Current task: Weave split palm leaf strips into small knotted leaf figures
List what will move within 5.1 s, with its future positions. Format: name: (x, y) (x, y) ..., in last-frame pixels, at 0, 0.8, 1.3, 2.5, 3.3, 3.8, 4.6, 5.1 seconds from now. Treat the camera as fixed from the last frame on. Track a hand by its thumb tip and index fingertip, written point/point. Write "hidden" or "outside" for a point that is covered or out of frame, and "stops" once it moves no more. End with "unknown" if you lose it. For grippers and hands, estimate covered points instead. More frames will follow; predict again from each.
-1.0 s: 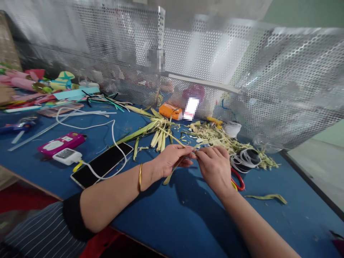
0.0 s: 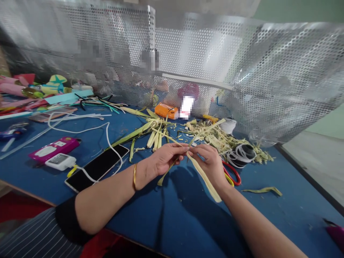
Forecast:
knotted palm leaf strips: (188, 150) (189, 156) (190, 161) (188, 146) (187, 146) (183, 150) (192, 174) (179, 152)
left hand: (191, 148)/(190, 148) (190, 155)/(191, 157) (193, 159)/(191, 164) (189, 151)/(193, 143) (188, 144)/(187, 144) (185, 146)/(185, 148) (200, 171)/(193, 177) (183, 145)/(186, 150)
right hand: (190, 152)/(188, 156) (193, 152)/(193, 158) (204, 143)/(207, 151) (185, 156)/(186, 163) (191, 155)/(194, 161) (185, 159)/(190, 166) (195, 152)/(196, 159) (182, 167)/(181, 171)

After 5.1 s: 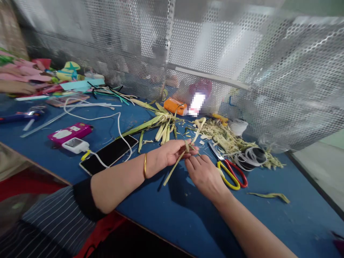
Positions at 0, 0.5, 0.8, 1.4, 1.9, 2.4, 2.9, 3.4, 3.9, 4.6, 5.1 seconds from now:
knotted palm leaf strips: (188, 148) (192, 151) (196, 152) (200, 151) (193, 150) (202, 153) (197, 151) (195, 148) (194, 147) (196, 148) (198, 150)
left hand: (192, 141)/(195, 146) (200, 147)/(195, 152) (200, 144)/(201, 151) (203, 152)/(203, 152) (195, 148)/(198, 149) (202, 157)/(203, 160) (199, 152)/(200, 152) (197, 149)/(198, 148) (196, 147)/(199, 146) (196, 147)/(193, 143) (197, 150)/(195, 148)
right hand: (190, 163)/(187, 166) (187, 167)/(181, 166) (204, 148)/(205, 150) (202, 148)/(203, 153) (196, 162)/(190, 159) (204, 149)/(207, 156) (200, 154)/(202, 161) (201, 154)/(201, 157) (201, 153)/(195, 146) (214, 142)/(209, 153) (200, 151)/(206, 164)

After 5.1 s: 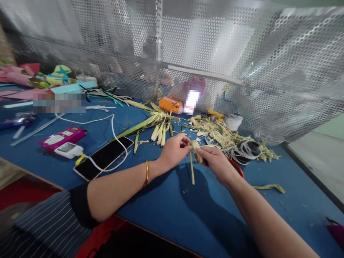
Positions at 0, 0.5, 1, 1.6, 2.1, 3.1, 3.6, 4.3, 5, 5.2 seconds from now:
knotted palm leaf strips: (193, 147) (193, 147) (195, 146) (202, 162) (202, 167) (193, 148) (190, 144) (192, 144) (189, 141) (189, 141)
left hand: (192, 148)/(190, 145) (190, 150)/(188, 145) (192, 151)/(191, 149) (201, 166)/(201, 160) (205, 174)/(203, 178) (196, 149)/(193, 153) (192, 142)/(191, 145) (194, 144)/(197, 143) (190, 143)/(190, 141) (192, 142)/(191, 142)
right hand: (194, 148)/(201, 161) (192, 149)/(199, 162) (196, 145)/(198, 144) (206, 139)/(209, 149) (215, 133)/(215, 141) (203, 148)/(201, 152) (220, 141)/(216, 139) (190, 157)/(189, 164) (182, 171)/(184, 180) (192, 157)/(193, 159)

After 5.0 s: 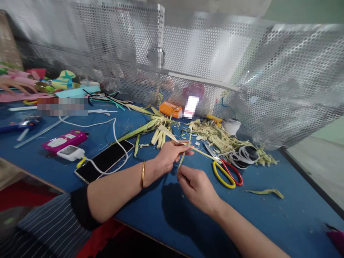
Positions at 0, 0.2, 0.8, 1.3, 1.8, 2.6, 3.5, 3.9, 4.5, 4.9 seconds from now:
knotted palm leaf strips: (189, 145) (189, 145) (188, 144) (194, 153) (195, 162) (201, 171) (197, 164) (199, 162) (195, 152) (194, 151)
left hand: (190, 147)/(190, 145) (191, 146)/(190, 146) (191, 146)/(189, 146) (196, 145)/(196, 154) (200, 162)/(197, 167) (203, 177)/(203, 178) (203, 162)/(199, 168) (201, 159)/(201, 164) (198, 155)/(199, 154) (199, 155)/(197, 152)
right hand: (181, 175)/(183, 184) (191, 161)/(192, 163) (199, 159)/(201, 170) (204, 150)/(200, 155) (201, 152)/(204, 163) (200, 155)/(203, 162) (199, 154)/(203, 162) (207, 148)/(205, 154) (191, 161)/(193, 171) (191, 163)/(196, 172)

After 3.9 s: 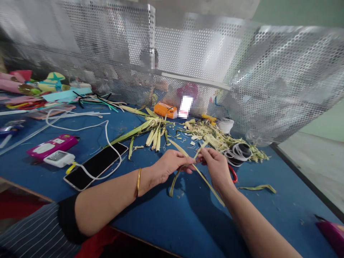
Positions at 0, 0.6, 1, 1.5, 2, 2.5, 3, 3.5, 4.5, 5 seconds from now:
knotted palm leaf strips: (193, 162) (190, 152) (188, 152) (188, 150) (188, 153) (193, 163) (191, 156) (193, 159) (188, 158) (186, 152)
left hand: (196, 159)/(196, 164) (192, 155)/(193, 154) (193, 155)/(192, 152) (192, 152)/(190, 151) (191, 153)/(189, 156) (196, 163)/(193, 169) (193, 152)/(192, 160) (182, 140)/(182, 145) (192, 156)/(193, 158) (190, 149)/(188, 152)
right hand: (201, 148)/(199, 153) (186, 162)/(188, 171) (186, 164)/(191, 172) (195, 156)/(196, 159) (194, 156)/(193, 161) (198, 153)/(197, 157) (200, 150)/(196, 158) (195, 162)/(199, 170) (197, 158)/(195, 161) (188, 166)/(193, 172)

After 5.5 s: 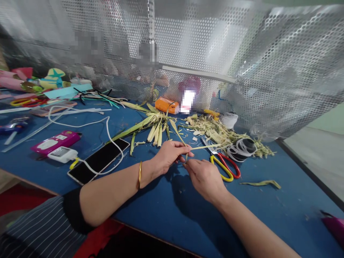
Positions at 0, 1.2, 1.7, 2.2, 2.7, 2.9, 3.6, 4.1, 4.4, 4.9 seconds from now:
knotted palm leaf strips: (187, 151) (189, 158) (186, 152) (189, 150) (187, 150) (189, 151) (188, 151) (185, 146) (189, 152) (195, 155)
left hand: (192, 149)/(191, 151) (197, 153)/(192, 163) (192, 146)/(194, 153) (190, 151)/(193, 152) (193, 154)/(194, 153) (196, 158)/(197, 155) (193, 154)/(193, 151) (188, 149)/(188, 148) (195, 157)/(195, 157) (200, 161)/(201, 161)
right hand: (186, 164)/(190, 174) (193, 165)/(190, 167) (190, 163)/(191, 166) (193, 159)/(194, 163) (181, 170)/(176, 166) (182, 170)/(178, 170) (196, 152)/(195, 156) (191, 159)/(181, 158) (197, 157)/(189, 155) (202, 151)/(199, 157)

